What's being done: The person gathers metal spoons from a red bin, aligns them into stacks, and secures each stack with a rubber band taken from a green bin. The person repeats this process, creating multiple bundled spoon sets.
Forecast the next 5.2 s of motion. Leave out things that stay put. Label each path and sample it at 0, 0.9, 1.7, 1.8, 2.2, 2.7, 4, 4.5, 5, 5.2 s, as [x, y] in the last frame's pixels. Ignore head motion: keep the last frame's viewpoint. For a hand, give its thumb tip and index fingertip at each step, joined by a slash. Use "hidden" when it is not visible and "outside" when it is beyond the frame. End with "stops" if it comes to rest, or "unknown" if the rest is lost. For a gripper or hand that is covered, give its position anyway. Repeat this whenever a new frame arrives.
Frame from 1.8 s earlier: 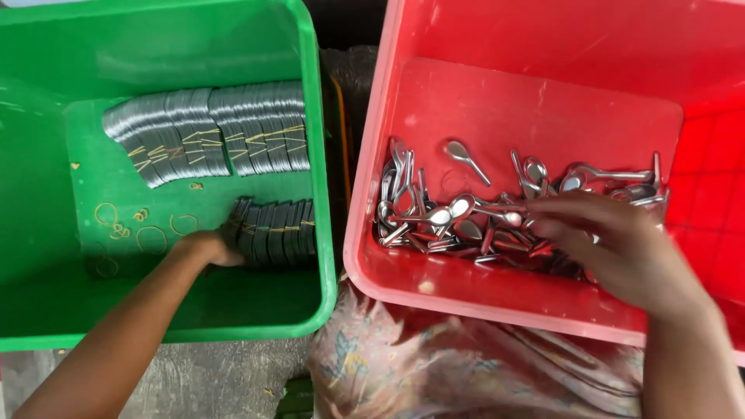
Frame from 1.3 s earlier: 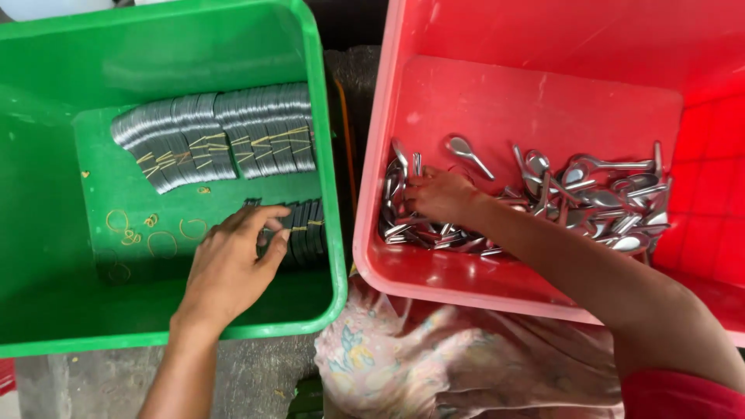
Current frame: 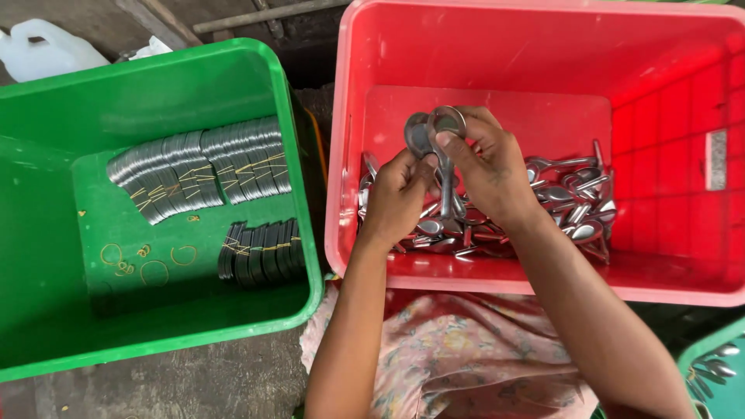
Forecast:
stack of metal spoons: [440, 151] [474, 153] [386, 147] [404, 141] [452, 125] [443, 148] [407, 160] [420, 163] [409, 155] [445, 135]
left hand: [431, 160]/[439, 172] [443, 155]/[469, 175] [302, 145]/[346, 142] [299, 147]/[342, 144] [299, 152]/[335, 148] [311, 154]/[335, 149] [315, 156]/[338, 149] stops
right hand: [445, 129]/[440, 130] [481, 125]/[475, 107] [382, 153]/[389, 146] [398, 139]/[399, 135] [438, 133]/[443, 126] [441, 153]/[441, 141] [398, 163]/[399, 155] [398, 165]/[402, 156] [404, 144]/[399, 137] [430, 137]/[424, 129]

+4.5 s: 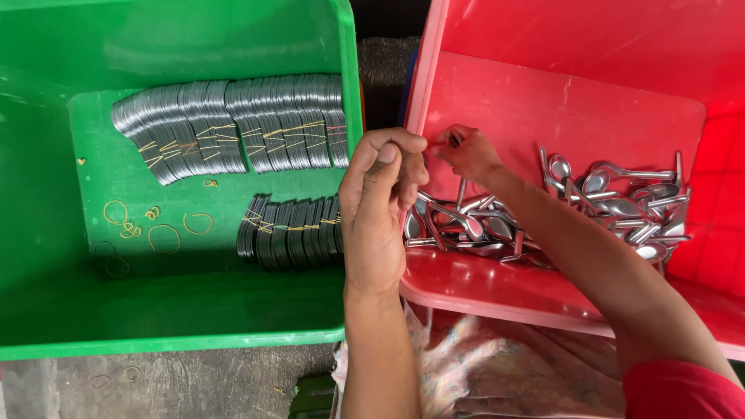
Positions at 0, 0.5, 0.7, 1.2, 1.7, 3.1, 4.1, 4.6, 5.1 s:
stack of metal spoons: [455, 151] [450, 142] [496, 127] [458, 192] [473, 151] hidden [457, 161] hidden hidden
left hand: [394, 151]/[420, 146] [397, 150]/[425, 146] [402, 150]/[429, 144] [397, 149]/[424, 144] [396, 152]/[423, 148] [411, 149]/[438, 144] [406, 156]/[433, 151] [403, 153]/[433, 148] [421, 147]/[451, 144]
right hand: [431, 150]/[436, 141] [446, 130]/[442, 120] [478, 126]/[473, 116] [454, 200]/[457, 188] [479, 135]/[475, 132] [433, 174]/[439, 181] [443, 175]/[449, 163] [430, 195]/[433, 189] [442, 177]/[443, 177]

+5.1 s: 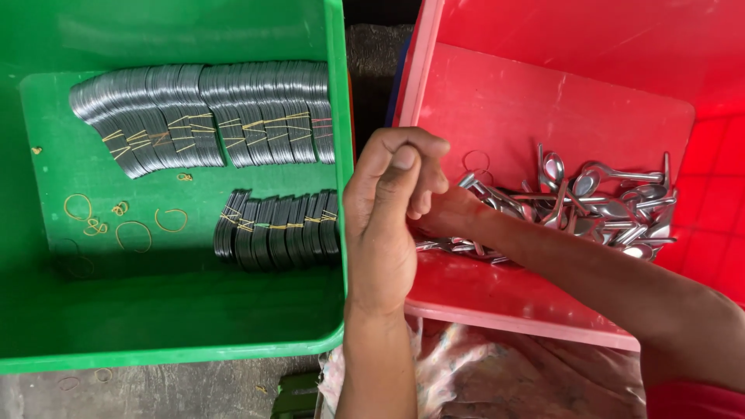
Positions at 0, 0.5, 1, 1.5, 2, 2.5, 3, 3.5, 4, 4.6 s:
stack of metal spoons: hidden hidden hidden hidden [624, 187] outside outside outside outside outside
left hand: [409, 153]/[441, 149] [527, 115]/[542, 114] [546, 113]/[560, 112] [534, 110]/[545, 110] [569, 120]/[564, 102] [719, 218]/[736, 192] [526, 138]/[519, 119] [653, 137]/[652, 133] [551, 160]/[548, 147] outside/[743, 134]
right hand: [430, 178]/[431, 178] [444, 204]/[439, 195] [443, 208]/[442, 202] [468, 194]/[473, 187] [590, 164]/[619, 154] outside/[744, 165] outside outside outside [733, 157]/outside

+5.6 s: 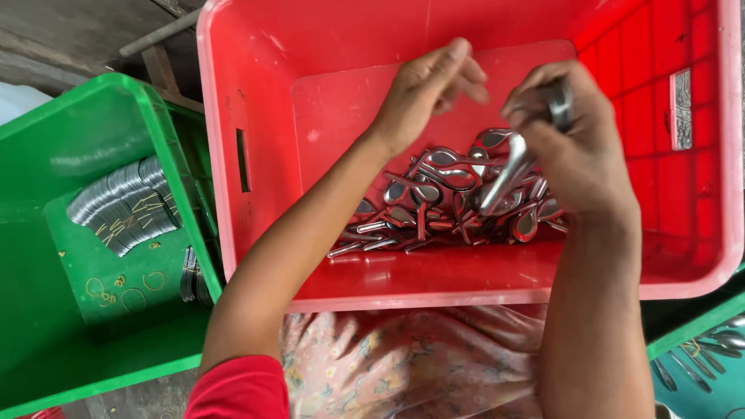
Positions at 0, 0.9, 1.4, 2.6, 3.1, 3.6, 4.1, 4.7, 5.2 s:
stack of metal spoons: [533, 137] [612, 105] [629, 105] [559, 140] [594, 120] [593, 133] [597, 120] [608, 132] [554, 146]
left hand: [472, 85]/[482, 95] [482, 119]/[482, 128] [440, 108]/[436, 110] [523, 102]/[525, 89] [474, 123]/[475, 125] [485, 85]/[479, 85] [477, 102]/[474, 101] [463, 138]/[470, 104] [518, 111]/[527, 102]
right hand: [514, 124]/[528, 90] [621, 86]/[674, 41] [604, 50]/[658, 45] [533, 128]/[549, 106] [557, 91]/[602, 60] [595, 114]/[628, 51] [549, 122]/[583, 92] [599, 107]/[627, 65] [530, 144]/[553, 109]

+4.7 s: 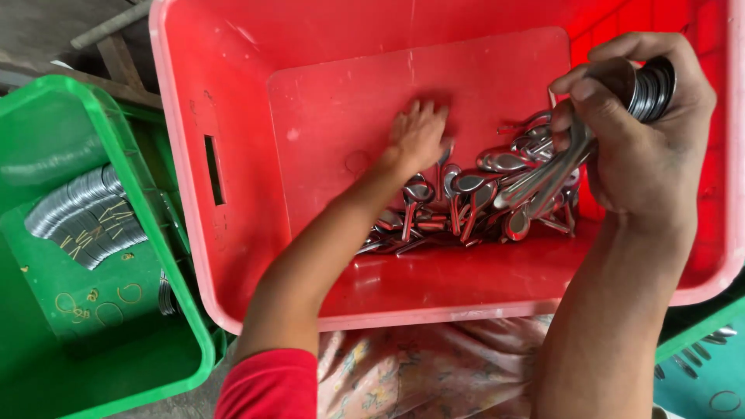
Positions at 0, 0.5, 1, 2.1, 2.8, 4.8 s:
stack of metal spoons: [591, 126] [535, 142] [571, 124] [559, 123] [480, 156] hidden
left hand: [442, 132]/[447, 96] [497, 106]/[505, 96] [387, 195]/[396, 166] [409, 181]/[391, 158] [425, 126]/[425, 130] [115, 295]/[111, 296]
right hand: [581, 99]/[609, 53] [510, 140]/[533, 102] [572, 95]/[595, 56] [605, 104]/[623, 57] [448, 147]/[476, 116] unknown

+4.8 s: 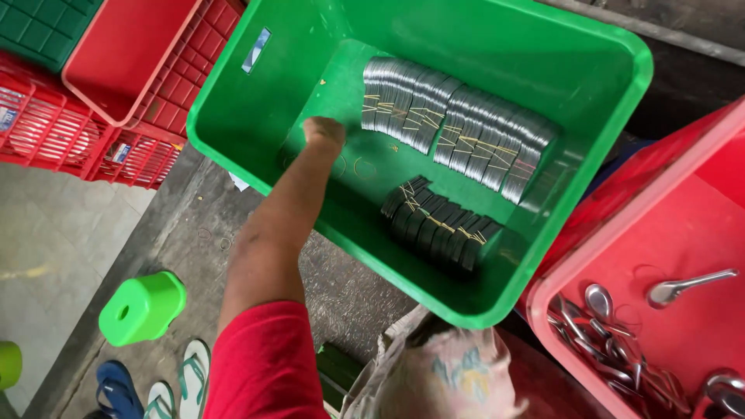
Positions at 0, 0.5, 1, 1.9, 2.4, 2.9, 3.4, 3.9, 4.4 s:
yellow rubber band: hidden hidden [524, 116] outside outside outside outside outside outside
left hand: [338, 140]/[332, 137] [339, 140]/[338, 135] [511, 136]/[513, 129] outside outside outside outside outside outside

